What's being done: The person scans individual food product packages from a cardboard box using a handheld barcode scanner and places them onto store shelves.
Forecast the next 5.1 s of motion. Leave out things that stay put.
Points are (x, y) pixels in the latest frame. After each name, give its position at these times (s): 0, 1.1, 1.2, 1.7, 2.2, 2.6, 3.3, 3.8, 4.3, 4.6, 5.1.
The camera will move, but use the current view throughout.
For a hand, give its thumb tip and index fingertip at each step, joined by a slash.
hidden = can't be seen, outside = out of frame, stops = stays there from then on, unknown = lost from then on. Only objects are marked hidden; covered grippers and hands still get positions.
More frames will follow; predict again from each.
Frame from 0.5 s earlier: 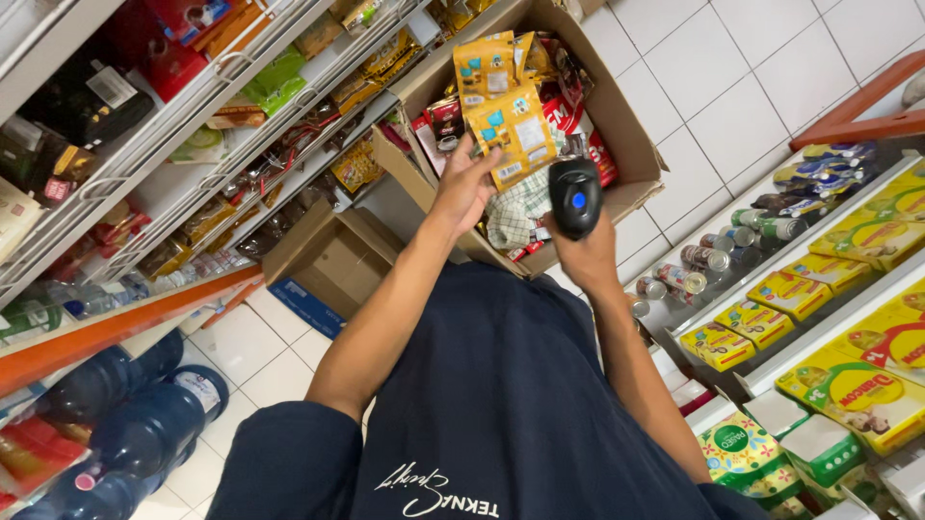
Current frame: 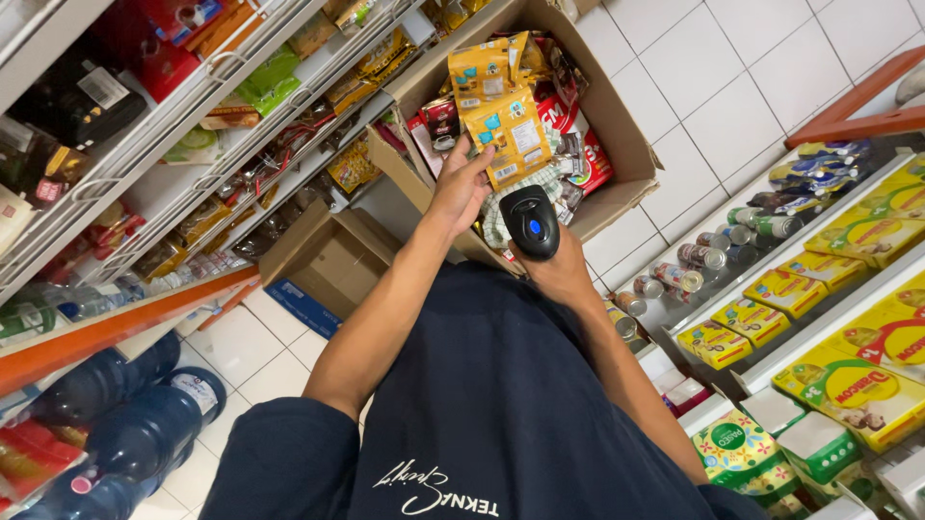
black handheld barcode scanner: (530, 224) (589, 185) (593, 185) (572, 206) (570, 216) (530, 241) (541, 231) (541, 228) (542, 228) (545, 228) (586, 233)
strip of yellow sachets: (499, 113) (515, 134) (517, 138) (507, 147) (507, 143) (515, 127) (516, 127) (515, 128) (516, 128) (514, 128) (522, 192)
left hand: (490, 147)/(493, 122) (494, 214)/(491, 187) (472, 197)/(479, 181) (492, 178)/(505, 164) (502, 166)/(507, 151) (510, 146)/(520, 131) (515, 181)/(520, 167) (512, 194)/(518, 181) (510, 195)/(517, 184) (508, 198)/(514, 184) (499, 264)/(511, 223)
right hand: (512, 246)/(525, 232) (548, 202)/(566, 186) (547, 202)/(566, 186) (529, 223)/(548, 192) (536, 228)/(544, 221) (506, 264)/(519, 252) (513, 251)/(523, 250) (511, 246)/(516, 242) (512, 248)/(518, 243) (516, 246)/(521, 242) (551, 245)/(562, 224)

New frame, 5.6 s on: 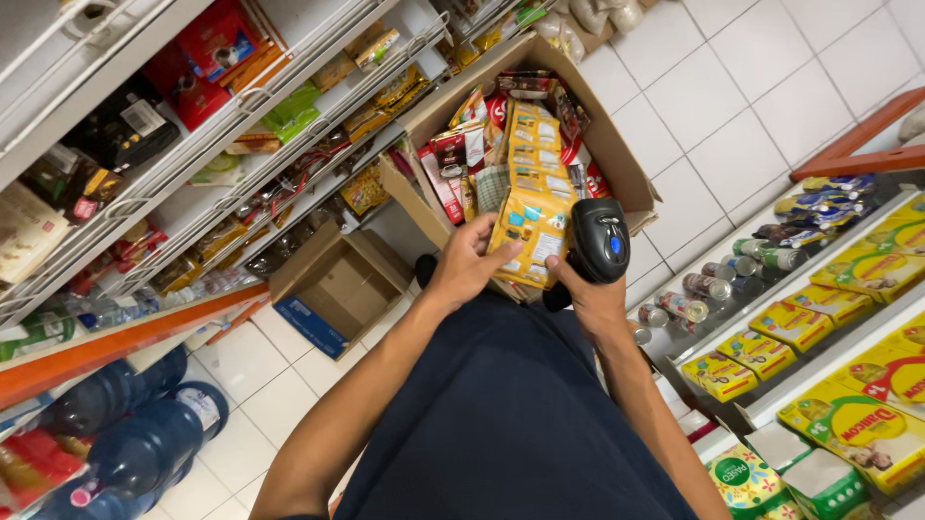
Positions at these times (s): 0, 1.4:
black handheld barcode scanner: (598, 244) (588, 199)
strip of yellow sachets: (533, 198) (540, 171)
right hand: (549, 262)/(567, 240) (558, 205)/(549, 202)

